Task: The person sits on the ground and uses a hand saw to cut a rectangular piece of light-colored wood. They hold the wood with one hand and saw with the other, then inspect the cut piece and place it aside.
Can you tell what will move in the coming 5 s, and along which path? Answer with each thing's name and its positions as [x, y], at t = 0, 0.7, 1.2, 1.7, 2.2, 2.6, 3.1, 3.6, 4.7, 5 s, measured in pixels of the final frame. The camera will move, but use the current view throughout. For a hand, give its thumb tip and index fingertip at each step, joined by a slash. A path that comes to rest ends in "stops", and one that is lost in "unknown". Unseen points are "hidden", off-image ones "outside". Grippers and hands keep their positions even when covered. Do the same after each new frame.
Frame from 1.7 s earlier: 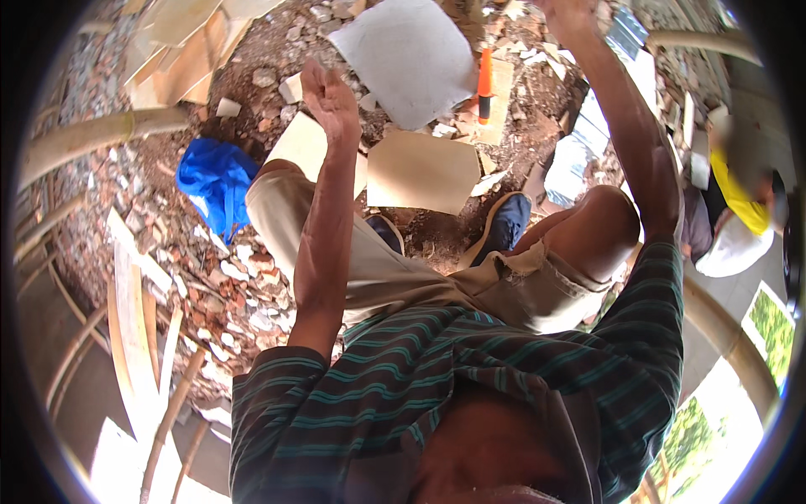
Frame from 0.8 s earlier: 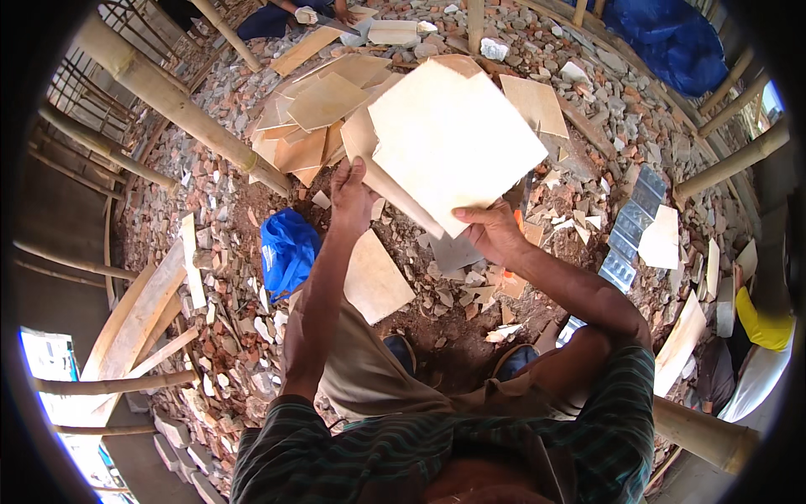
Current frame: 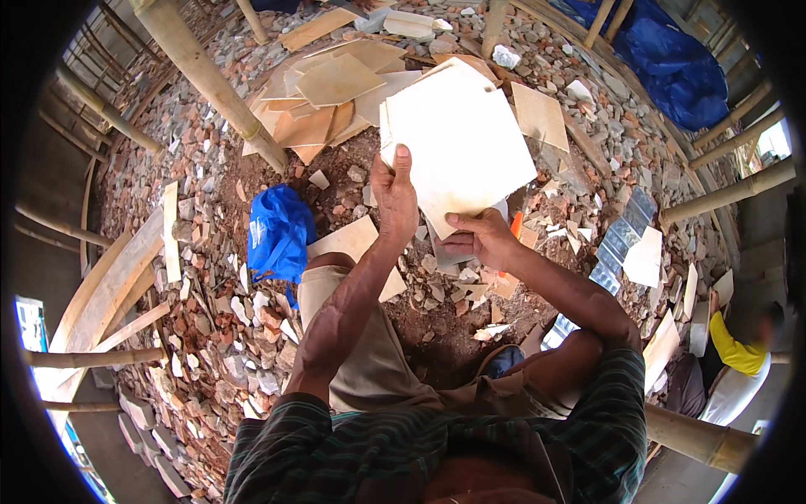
notched light plywood piece: [458, 149] [449, 149] [450, 155] [454, 155] [458, 153] [453, 155] [434, 170] [477, 162] [465, 150] [434, 179]
light plywood piece with angled corners: [443, 154] [445, 158] [447, 164] [451, 164] [451, 163] [447, 164] [437, 175] [406, 151] [378, 128] [358, 100]
left hand: [402, 145]/[412, 150] [389, 137]/[396, 155] [393, 138]/[398, 149] [380, 138]/[388, 137] [390, 139]/[405, 136] [384, 140]/[395, 143] [381, 150]/[392, 153] [373, 134]/[385, 140] [340, 123]/[341, 119] [316, 96]/[316, 95]
right hand: [451, 218]/[445, 222] [514, 170]/[521, 151] [517, 170]/[526, 149] [519, 172]/[524, 155] [518, 177]/[522, 160] [511, 180]/[522, 152] [492, 193]/[504, 173] [535, 175]/[539, 168] [530, 173]/[529, 173] [504, 182]/[500, 187]

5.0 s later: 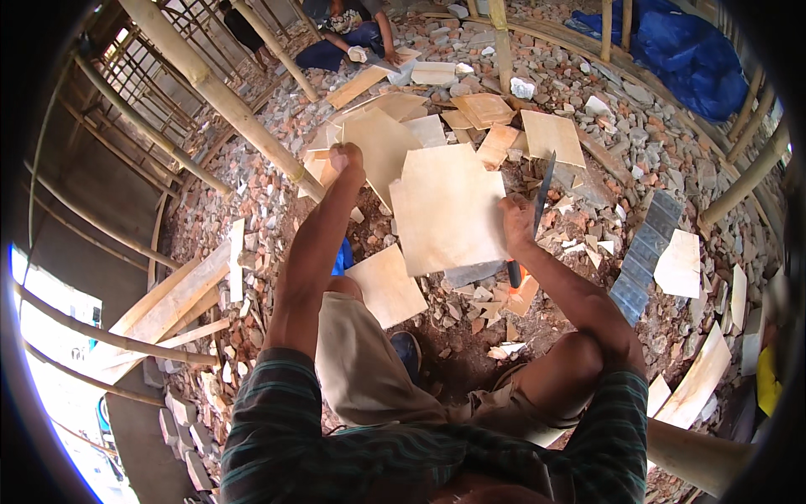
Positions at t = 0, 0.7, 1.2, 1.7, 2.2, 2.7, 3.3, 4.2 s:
notched light plywood piece: [450, 208] [496, 197] [472, 157] [483, 164] [493, 172] [508, 176] [509, 178] [500, 196]
light plywood piece with angled corners: [380, 146] [431, 151] [466, 166] [477, 170] [487, 178] [503, 182] [504, 183] [495, 199]
left hand: [345, 145]/[345, 144] [399, 145]/[403, 138] [421, 144]/[427, 139] [431, 146]/[442, 140] [442, 152]/[453, 146] [457, 164]/[459, 143] [462, 163]/[464, 140] [456, 183]/[454, 165]
right hand: [500, 200]/[498, 205] [550, 187]/[549, 197] [518, 156]/[524, 156] [526, 169]/[538, 165] [541, 169]/[549, 162] [555, 174]/[563, 160] [559, 175]/[565, 160] [542, 188]/[542, 186]

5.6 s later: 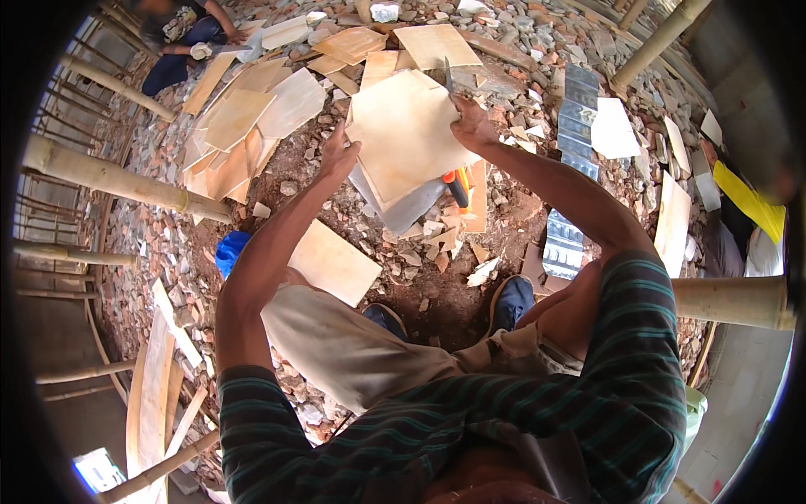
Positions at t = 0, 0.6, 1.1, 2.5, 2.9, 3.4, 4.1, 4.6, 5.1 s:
notched light plywood piece: [408, 136] [403, 130] [405, 124] [385, 122] [384, 120] [363, 73] stops
light plywood piece with angled corners: [404, 142] [399, 136] [400, 131] [384, 127] [382, 125] [361, 76] stops
left hand: [359, 144]/[346, 122] [354, 138]/[345, 120] [353, 128]/[343, 114] [328, 117]/[323, 107] [328, 117]/[321, 106] [293, 94]/[271, 76] [289, 86]/[287, 73] [291, 90]/[292, 79] [291, 90]/[293, 81]
right hand: [458, 119]/[448, 101] [454, 117]/[446, 97] [455, 115]/[447, 98] [438, 122]/[429, 112] [444, 124]/[434, 112] [444, 75]/[450, 63] [442, 68]/[445, 35] [439, 54]/[443, 25] [442, 46]/[448, 21]

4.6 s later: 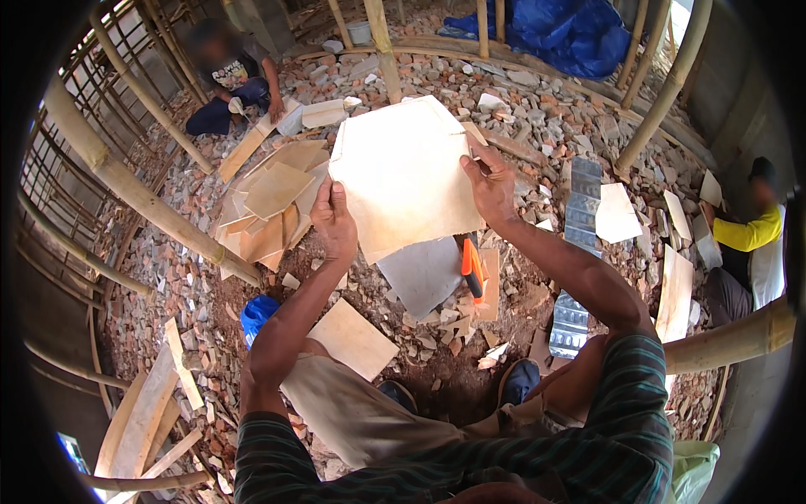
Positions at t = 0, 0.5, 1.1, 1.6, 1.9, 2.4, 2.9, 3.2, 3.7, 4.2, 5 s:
notched light plywood piece: [404, 175] [404, 175] [409, 179] [411, 178] [414, 179] [416, 177] [416, 177] [415, 180] [415, 183] [418, 183] [424, 185]
light plywood piece with angled corners: [403, 179] [403, 179] [409, 182] [410, 182] [412, 182] [415, 180] [414, 180] [413, 182] [414, 185] [417, 186] [421, 190]
left hand: [339, 184]/[339, 172] [340, 184]/[341, 175] [350, 185]/[350, 174] [352, 184]/[353, 172] [351, 184]/[352, 174] [349, 184]/[349, 176] [352, 186]/[351, 178] [352, 187]/[352, 178] [354, 188]/[354, 180] [358, 187]/[356, 177] [368, 196]/[350, 167]
right hand: [463, 163]/[467, 138] [466, 157]/[471, 134] [473, 161]/[476, 142] [475, 160]/[478, 138] [474, 157]/[478, 134] [471, 152]/[475, 147] [471, 153]/[476, 148] [473, 153]/[477, 148] stops

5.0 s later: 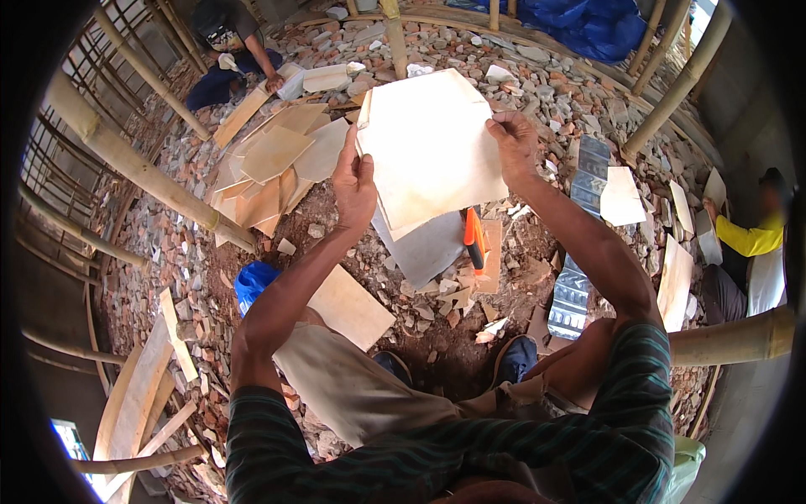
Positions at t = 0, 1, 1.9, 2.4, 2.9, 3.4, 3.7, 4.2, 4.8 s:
notched light plywood piece: [431, 149] [390, 213] [404, 209] [404, 212] [404, 215] [411, 218] stops
light plywood piece with angled corners: [427, 154] [387, 215] [403, 211] [403, 214] [402, 217] [409, 219] stops
hand saw with orange and black handle: [474, 227] [474, 227] [531, 203] stops
left hand: [370, 158]/[353, 127] [348, 197]/[352, 176] [371, 180]/[385, 165] [351, 183]/[331, 171] [351, 211]/[360, 217] [366, 208]/[360, 213] [379, 224]/[378, 228] [382, 229]/[384, 229] [389, 239]/[384, 235]
right hand: [487, 123]/[491, 121] [455, 206]/[460, 197] [522, 224]/[529, 212] [459, 174]/[463, 165] [450, 187]/[448, 186] [470, 206]/[465, 203] [464, 208]/[460, 199] [465, 204]/[460, 194] [465, 193]/[457, 195]

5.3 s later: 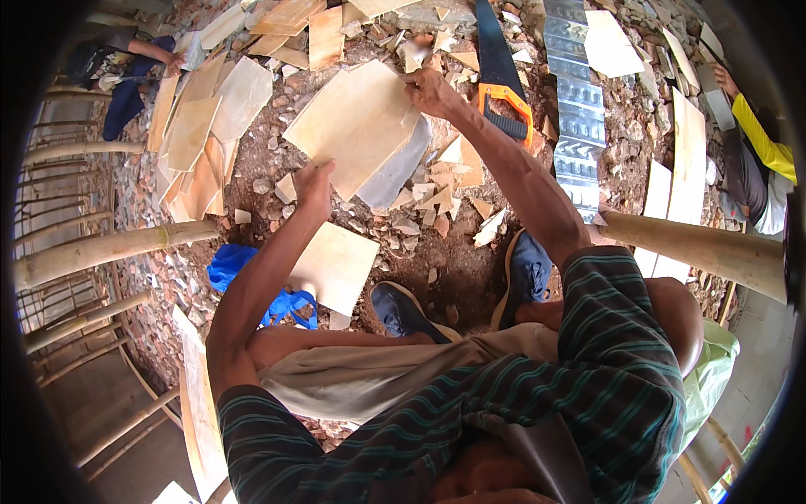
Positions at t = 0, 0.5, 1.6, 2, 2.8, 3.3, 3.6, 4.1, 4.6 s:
notched light plywood piece: [354, 127] [350, 129] [355, 131] [356, 129] [362, 130] [362, 160] [372, 152] [372, 150] [359, 127]
left hand: [335, 161]/[332, 158] [340, 165]/[333, 167] [367, 166]/[340, 121] [367, 164]/[346, 110] [358, 155]/[367, 97] [366, 157]/[363, 90] [371, 156]/[366, 88] [371, 157]/[364, 91] [371, 161]/[368, 96]
right hand: [407, 87]/[400, 81] [406, 91]/[401, 85] [398, 94]/[394, 85] [388, 94]/[385, 88] [520, 172]/[514, 169] [452, 265]/[440, 262] [400, 273]/[386, 261] [370, 269]/[365, 252] [369, 272]/[363, 264]

